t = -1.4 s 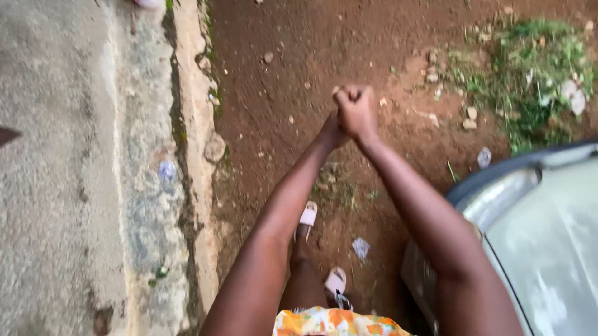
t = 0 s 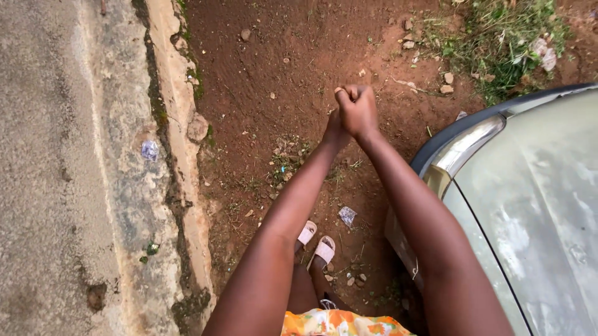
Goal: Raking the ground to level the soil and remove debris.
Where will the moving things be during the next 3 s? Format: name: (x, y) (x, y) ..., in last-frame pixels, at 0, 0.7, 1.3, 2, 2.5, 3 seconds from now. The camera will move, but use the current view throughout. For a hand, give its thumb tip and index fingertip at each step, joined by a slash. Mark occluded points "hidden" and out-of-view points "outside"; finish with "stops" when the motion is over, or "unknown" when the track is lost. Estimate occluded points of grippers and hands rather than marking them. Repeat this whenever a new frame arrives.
rake: (352, 96) (319, 84) (300, 81) (289, 86) (278, 80) (281, 87)
left hand: (360, 104)/(364, 102) (334, 85)/(333, 82) (314, 93)/(312, 89) (302, 81)/(298, 92) (287, 83)/(286, 84) (289, 87)/(291, 91)
right hand: (339, 89)/(351, 106) (315, 63)/(326, 84) (296, 52)/(305, 73) (283, 34)/(292, 58) (259, 68)/(273, 82) (257, 80)/(269, 89)

